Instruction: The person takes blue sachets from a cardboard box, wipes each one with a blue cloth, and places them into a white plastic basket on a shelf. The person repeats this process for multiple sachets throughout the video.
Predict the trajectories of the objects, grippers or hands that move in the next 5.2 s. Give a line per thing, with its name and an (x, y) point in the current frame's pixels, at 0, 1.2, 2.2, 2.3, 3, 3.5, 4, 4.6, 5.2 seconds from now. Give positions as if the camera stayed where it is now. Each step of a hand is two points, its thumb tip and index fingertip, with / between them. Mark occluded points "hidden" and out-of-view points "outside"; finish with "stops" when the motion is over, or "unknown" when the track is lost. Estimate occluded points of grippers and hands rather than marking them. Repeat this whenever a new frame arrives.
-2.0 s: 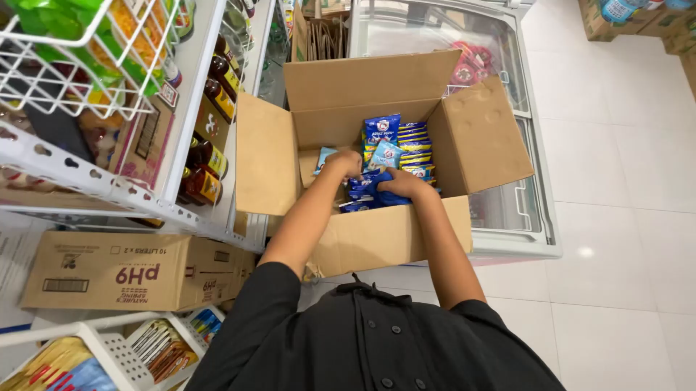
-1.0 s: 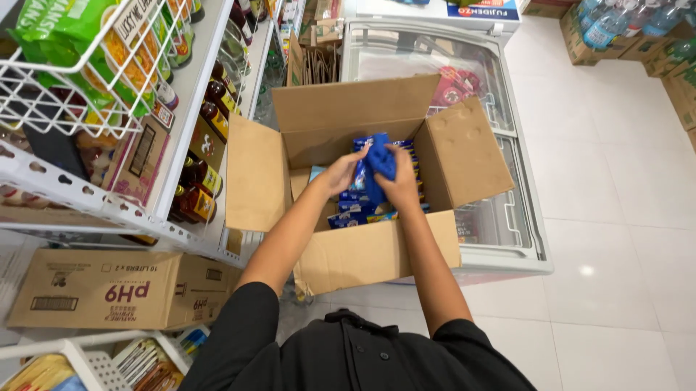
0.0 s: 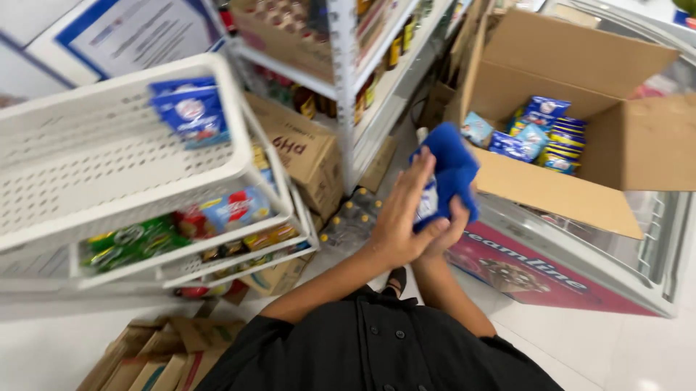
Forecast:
blue cloth: (451, 172) (333, 237) (357, 277) (353, 289) (365, 288) (377, 284) (406, 289) (352, 281) (336, 289)
blue Adult Plus milk sachet: (426, 195) (277, 286) (323, 263) (336, 268) (354, 250) (360, 258) (375, 273) (411, 255) (345, 240)
left hand: (449, 225)/(431, 161) (264, 300)/(263, 277) (334, 283)/(308, 222) (343, 287)/(321, 228) (366, 263)/(349, 216) (374, 270)/(361, 228) (376, 279)/(383, 249) (352, 250)/(376, 253) (316, 244)/(330, 256)
right hand: (459, 195)/(445, 176) (365, 248)/(343, 223) (361, 306)/(364, 247) (356, 322)/(365, 247) (341, 309)/(370, 251) (358, 292)/(387, 255) (387, 280)/(412, 264) (340, 298)/(348, 259) (324, 309)/(336, 279)

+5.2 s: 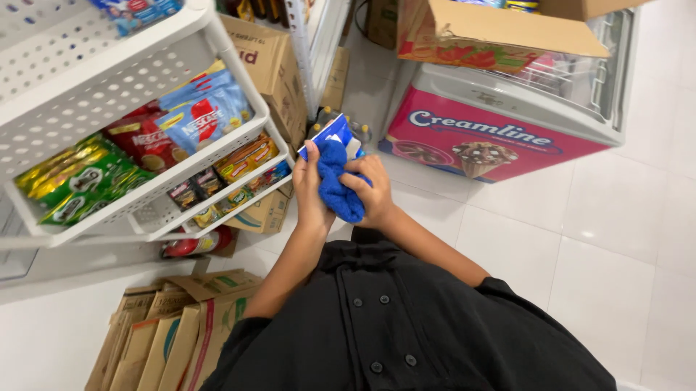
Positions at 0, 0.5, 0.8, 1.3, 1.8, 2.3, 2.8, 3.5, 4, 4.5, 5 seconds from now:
blue cloth: (339, 185) (339, 185) (323, 189) (311, 163) (331, 137) (328, 146) (337, 148) (536, 72) outside (451, 56) (474, 8)
blue Adult Plus milk sachet: (335, 139) (300, 179) (284, 172) (137, 64) outside outside outside outside stops
left hand: (307, 143)/(325, 154) (285, 157)/(295, 159) (262, 145)/(274, 148) (83, 38)/(83, 43) outside outside outside (463, 32)/(460, 20) (475, 51)/(470, 23) (471, 51)/(467, 23) (462, 13)/outside
right hand: (333, 206)/(337, 176) (351, 191)/(317, 144) (304, 210)/(298, 155) (310, 169)/(316, 146) (329, 139)/(342, 121) (326, 148)/(334, 131) (334, 148)/(342, 131) (525, 55)/(568, 57) (507, 1)/outside (447, 55)/(444, 41) (479, 18)/outside

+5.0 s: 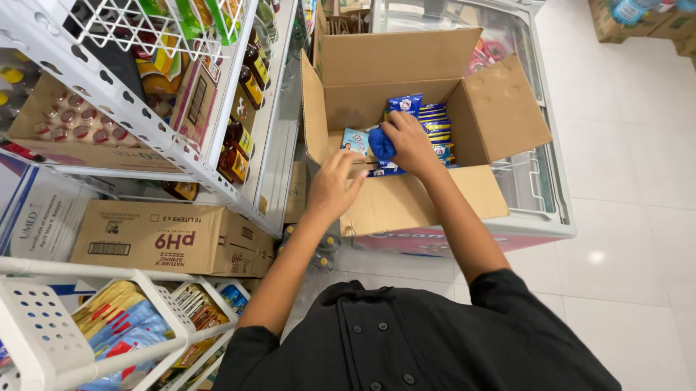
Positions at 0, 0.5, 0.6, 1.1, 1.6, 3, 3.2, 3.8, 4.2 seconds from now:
blue cloth: (382, 144) (364, 243) (358, 245) (294, 295) (296, 325) (302, 390) outside outside (279, 384)
blue Adult Plus milk sachet: (383, 166) (337, 230) (321, 230) (256, 303) (251, 345) outside outside outside (253, 381)
left hand: (364, 174)/(365, 160) (339, 243)/(351, 205) (320, 245)/(328, 213) (255, 326)/(263, 282) (254, 367)/(258, 311) (268, 387)/(274, 376) outside (265, 352)/(286, 339) (266, 379)/(274, 362)
right hand: (390, 151)/(385, 131) (345, 263)/(354, 218) (341, 244)/(363, 224) (278, 315)/(300, 281) (295, 337)/(300, 318) (283, 381)/(307, 346) (278, 382)/(295, 358) outside/(258, 373) (271, 376)/(291, 357)

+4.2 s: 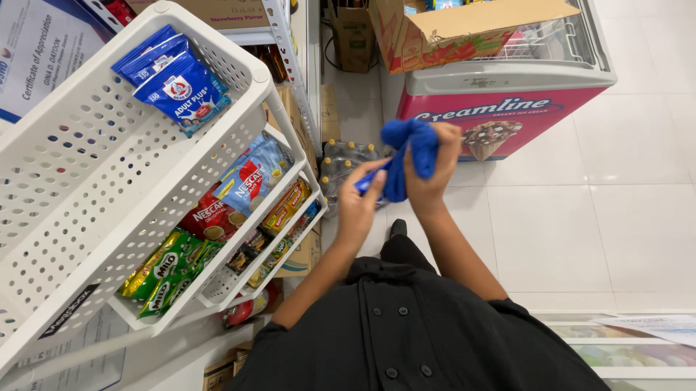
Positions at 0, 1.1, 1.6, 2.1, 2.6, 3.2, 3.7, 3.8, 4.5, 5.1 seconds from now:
blue cloth: (410, 154) (356, 130) (343, 126) (345, 127) (386, 96) (510, 58) (555, 33) (553, 33) (474, 44) (475, 41)
blue Adult Plus milk sachet: (370, 182) (176, 80) (217, 87) (219, 92) (178, 116) (178, 116) hidden hidden hidden hidden
left hand: (385, 173)/(386, 166) (159, 60)/(137, 72) (193, 80)/(176, 71) (202, 90)/(173, 67) (371, 88)/(365, 78) (502, 54)/(497, 42) (541, 31)/(524, 18) (528, 35)/(511, 23) (451, 88)/(457, 65) (472, 36)/(456, 34)
right hand: (405, 144)/(421, 128) (359, 131)/(361, 118) (347, 129)/(352, 108) (346, 129)/(354, 103) (375, 105)/(382, 88) (500, 63)/(516, 52) (549, 28)/(567, 17) (545, 29)/(564, 16) (465, 48)/(473, 27) (464, 27)/(470, 42)

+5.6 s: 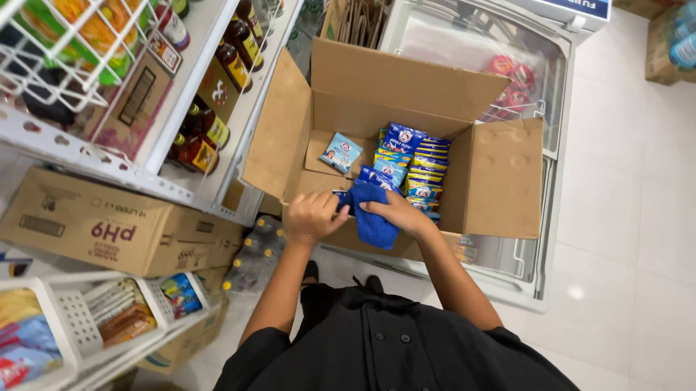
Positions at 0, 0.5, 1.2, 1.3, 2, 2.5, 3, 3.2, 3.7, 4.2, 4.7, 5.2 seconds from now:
blue cloth: (372, 214) (370, 209) (354, 222) (346, 218) (386, 194) (363, 201) (360, 201) (359, 201) (361, 200) (361, 200) stops
left hand: (350, 207)/(332, 205) (340, 206)/(327, 205) (331, 199)/(324, 196) (328, 198)/(323, 195) (333, 211)/(331, 216) (327, 214)/(326, 214) stops
right hand: (359, 208)/(363, 204) (362, 204)/(365, 193) (356, 239)/(341, 202) (352, 237)/(343, 204) (384, 190)/(385, 171) (353, 204)/(344, 183) (351, 203)/(342, 185) (349, 204)/(342, 184) (345, 209)/(342, 188) (344, 209)/(342, 188) (344, 209)/(340, 188) (348, 209)/(333, 191)

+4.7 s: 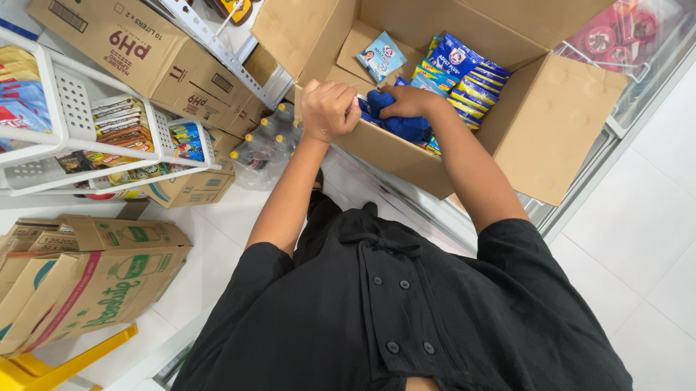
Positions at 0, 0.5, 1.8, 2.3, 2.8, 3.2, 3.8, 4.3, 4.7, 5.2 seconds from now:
blue cloth: (397, 116) (392, 118) (445, 110) (329, 169) (180, 227) (62, 290) (113, 126) (97, 134) (28, 125) outside
blue Adult Plus milk sachet: hidden hidden (416, 95) (320, 132) (101, 222) outside outside outside outside outside
left hand: (357, 96)/(350, 103) (357, 97)/(351, 102) (416, 110)/(422, 91) (296, 148)/(315, 109) (105, 245)/(102, 203) outside/(2, 228) outside outside outside outside
right hand: (377, 117)/(382, 97) (382, 120)/(373, 96) (429, 100)/(456, 83) (308, 184)/(327, 143) (162, 234)/(178, 198) (53, 307)/(52, 271) (111, 134)/(111, 92) (68, 132)/(77, 87) (13, 115)/(12, 88) outside

